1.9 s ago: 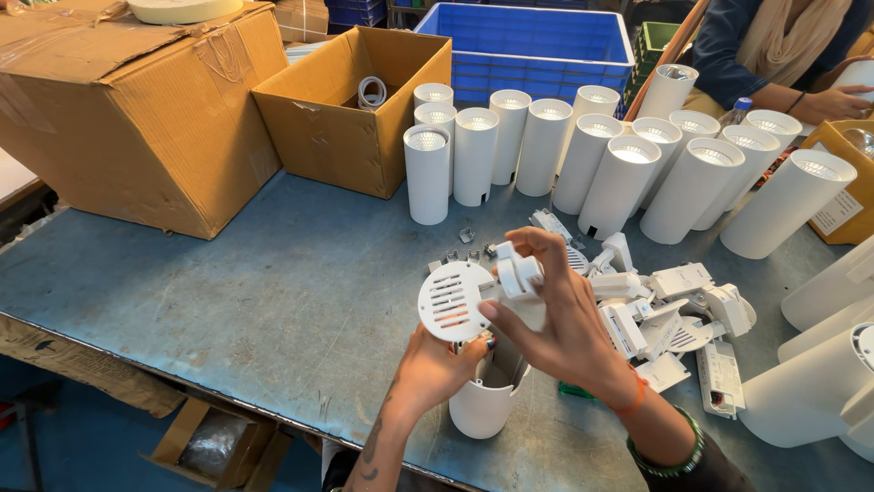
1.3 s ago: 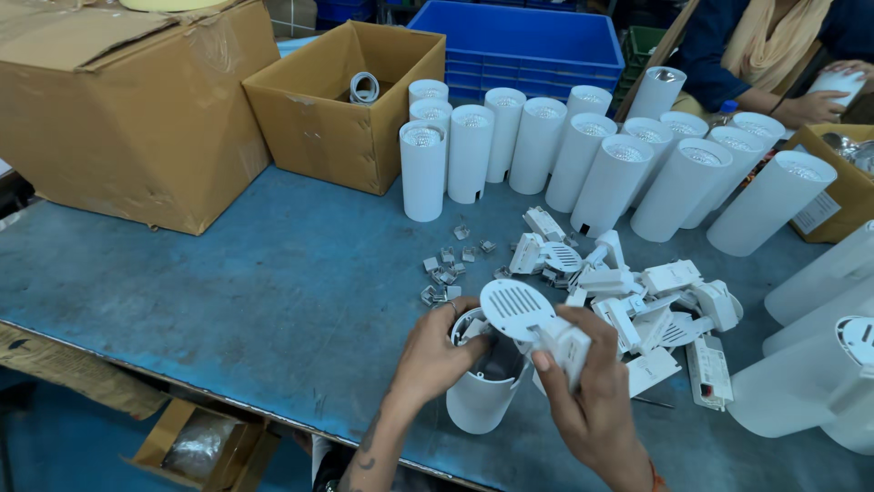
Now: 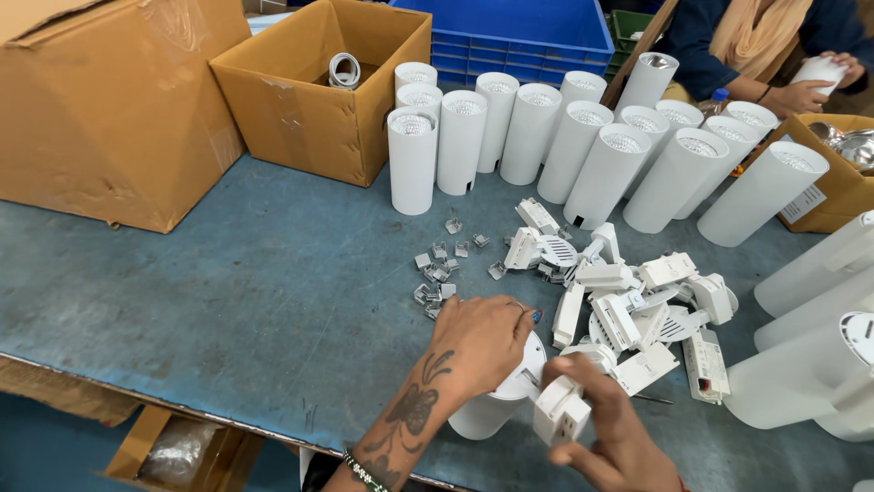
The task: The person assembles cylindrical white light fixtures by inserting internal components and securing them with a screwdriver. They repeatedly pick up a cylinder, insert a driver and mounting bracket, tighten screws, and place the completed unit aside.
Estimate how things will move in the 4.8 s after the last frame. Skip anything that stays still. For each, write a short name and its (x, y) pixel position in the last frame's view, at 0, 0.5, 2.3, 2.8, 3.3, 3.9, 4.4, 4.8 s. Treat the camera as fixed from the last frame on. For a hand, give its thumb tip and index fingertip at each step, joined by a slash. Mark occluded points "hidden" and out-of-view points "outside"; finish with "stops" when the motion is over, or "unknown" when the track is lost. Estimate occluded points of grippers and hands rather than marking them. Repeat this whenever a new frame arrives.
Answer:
white cylindrical light housing: (485, 405) (470, 398) outside hidden hidden hidden hidden hidden
white vented cap with track adapter and driver: (537, 383) (512, 389) outside hidden hidden hidden hidden hidden
left hand: (530, 316)/(520, 327) (496, 317)/(507, 282) unknown
right hand: (549, 454)/(564, 365) (488, 429)/(497, 361) outside unknown

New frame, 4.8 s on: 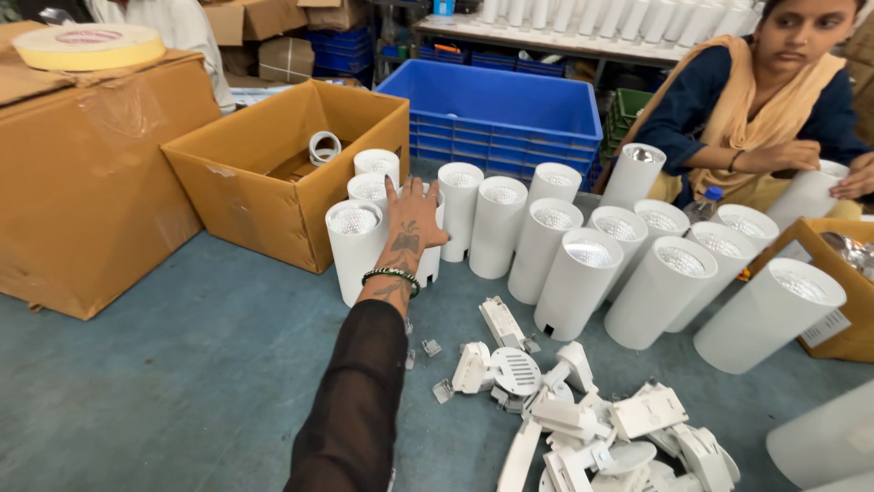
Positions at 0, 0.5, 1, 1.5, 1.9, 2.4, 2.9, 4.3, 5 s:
white cylindrical light housing: (427, 246) (432, 290) outside outside outside outside outside outside outside
left hand: (454, 235)/(444, 162) (407, 323)/(406, 254) outside/(232, 484) outside/(261, 483) outside/(363, 478) outside/(357, 468) outside/(353, 456) outside outside

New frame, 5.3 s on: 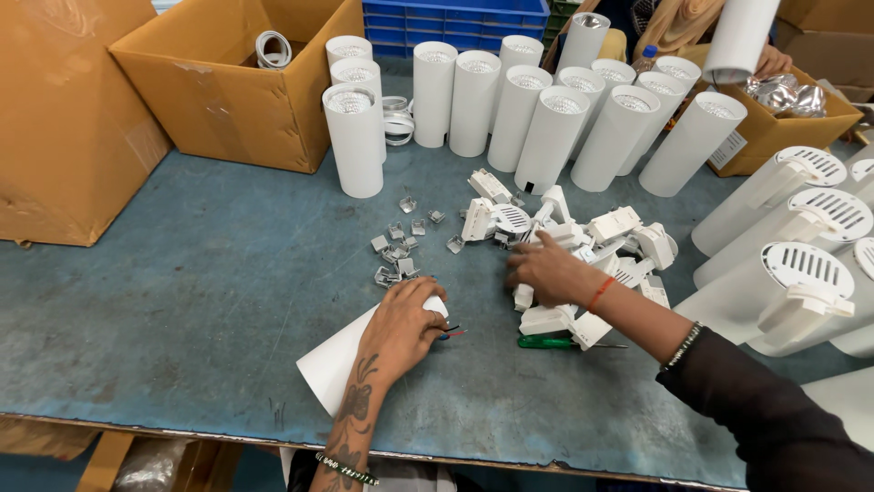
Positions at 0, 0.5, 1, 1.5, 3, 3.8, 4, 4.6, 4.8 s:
white cylindrical light housing: (363, 354) (363, 348) (360, 356) (375, 367) (386, 381) (390, 384) stops
white vented cap with track adapter and driver: (530, 290) (575, 168) (758, 248) (597, 374) (555, 393) stops
green-handled screwdriver: (560, 343) (560, 343) (560, 343) (560, 343) (542, 349) (581, 365) (555, 374) (548, 377) (545, 376)
left hand: (440, 334)/(444, 330) (439, 331)/(444, 327) (440, 339)/(444, 333) (446, 358)/(448, 359) (453, 390)/(465, 392) (463, 392)/(465, 401) (461, 394)/(464, 402) (469, 394)/(465, 408) (470, 395)/(467, 409)
right hand: (541, 284)/(507, 283) (585, 140)/(589, 118) (761, 161)/(809, 115) (528, 392)/(514, 345) (535, 364)/(531, 345) (643, 335)/(600, 371) (592, 348)/(581, 391) (569, 361)/(569, 402) (571, 361)/(564, 403)

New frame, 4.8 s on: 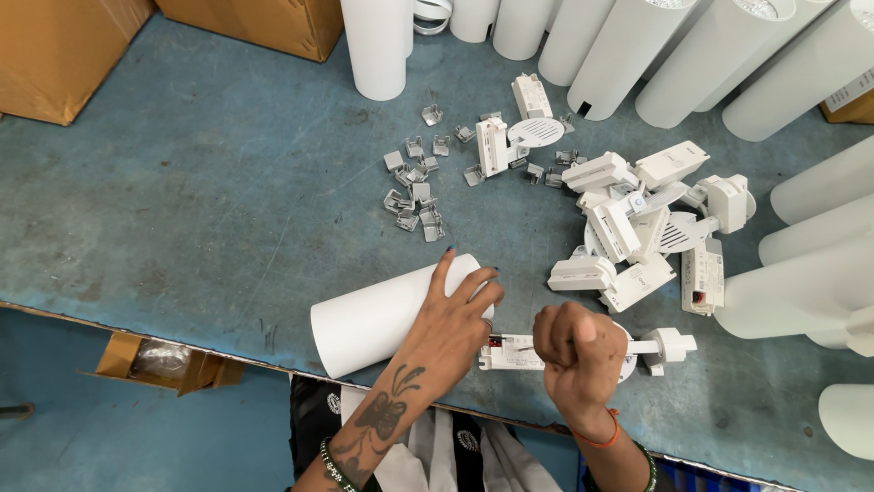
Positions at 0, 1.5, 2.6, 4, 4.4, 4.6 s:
green-handled screwdriver: (563, 342) (538, 333) (537, 332) (571, 333) (551, 365) (547, 362)
left hand: (474, 333)/(469, 346) (470, 340)/(471, 344) (470, 340)/(469, 346) (475, 340)/(478, 344) (481, 329)/(481, 329) (491, 326)/(487, 328)
right hand: (593, 323)/(574, 361) (603, 299)/(583, 352) (580, 300)/(581, 355) (595, 324)/(596, 364) (513, 333)/(511, 319) (512, 329)/(512, 323)

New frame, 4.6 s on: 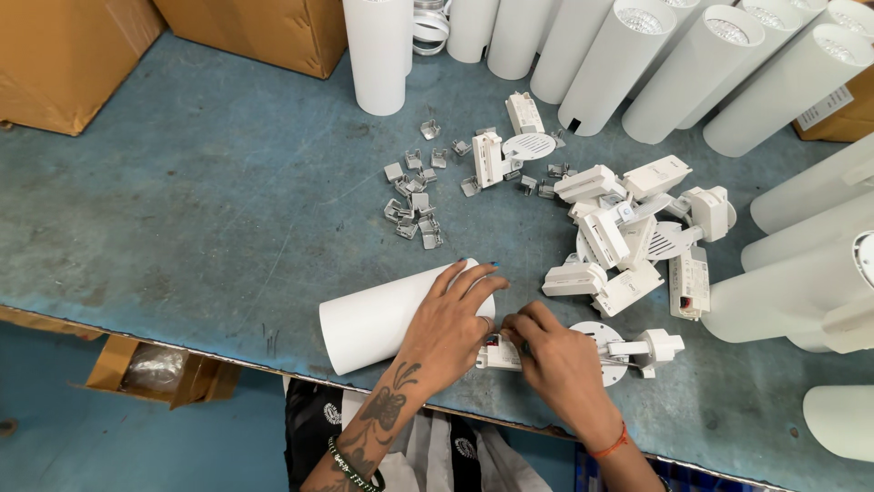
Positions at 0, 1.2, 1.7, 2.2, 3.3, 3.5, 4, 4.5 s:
green-handled screwdriver: (544, 359) (552, 366) (552, 364) (554, 367) (551, 327) (546, 323) (539, 320) (537, 320)
left hand: (487, 334)/(483, 336) (478, 332)/(484, 334) (475, 332)/(481, 336) (466, 334)/(469, 342) (472, 337)/(475, 344) (474, 336)/(476, 341) (483, 338)/(481, 340) (490, 337)/(486, 341)
right hand: (508, 337)/(507, 330) (508, 347)/(512, 325) (516, 353)/(503, 331) (516, 350)/(506, 334) (619, 284)/(583, 330) (602, 280)/(571, 324) (576, 275)/(557, 324) (573, 277)/(554, 325)

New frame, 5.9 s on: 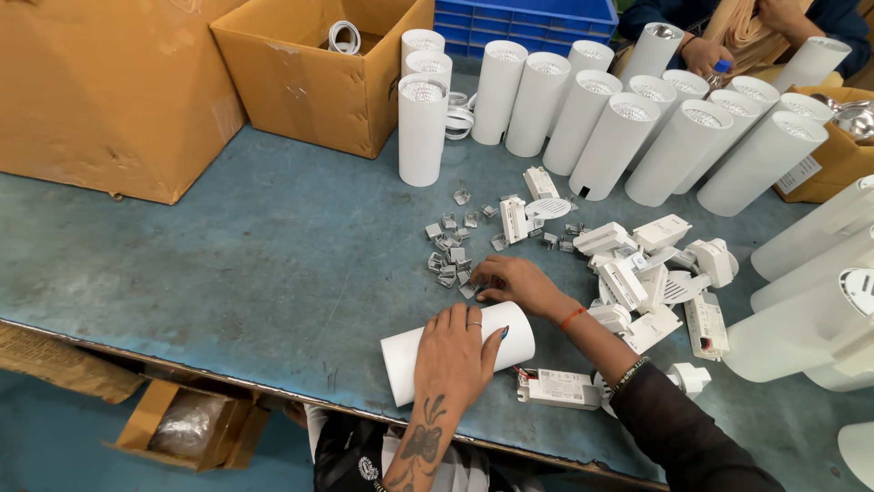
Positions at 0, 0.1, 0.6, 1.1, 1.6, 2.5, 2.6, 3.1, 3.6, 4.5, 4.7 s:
white vented cap with track adapter and driver: (594, 390) (594, 390) (594, 390) (600, 390) (609, 389) stops
small grey terminal cover clip: (468, 290) (471, 290) (553, 303) (561, 375) (528, 387) (524, 376) (522, 376) (525, 377) stops
left hand: (502, 332)/(476, 315) (503, 332)/(477, 315) (504, 331)/(479, 319) (499, 327)/(484, 305) (516, 380)/(518, 370) (512, 381)/(512, 375) (513, 381)/(513, 374) (519, 385)/(523, 376) (523, 390)/(523, 386) (522, 390)/(520, 391) (519, 392)/(517, 393)
right hand: (480, 298)/(478, 285) (482, 299)/(480, 287) (553, 316)/(557, 291) (560, 395)/(556, 364) (536, 398)/(538, 377) (536, 389)/(534, 371) (535, 388)/(533, 371) (542, 388)/(535, 372) (545, 391)/(539, 374) (542, 396)/(533, 382) (545, 403)/(531, 383)

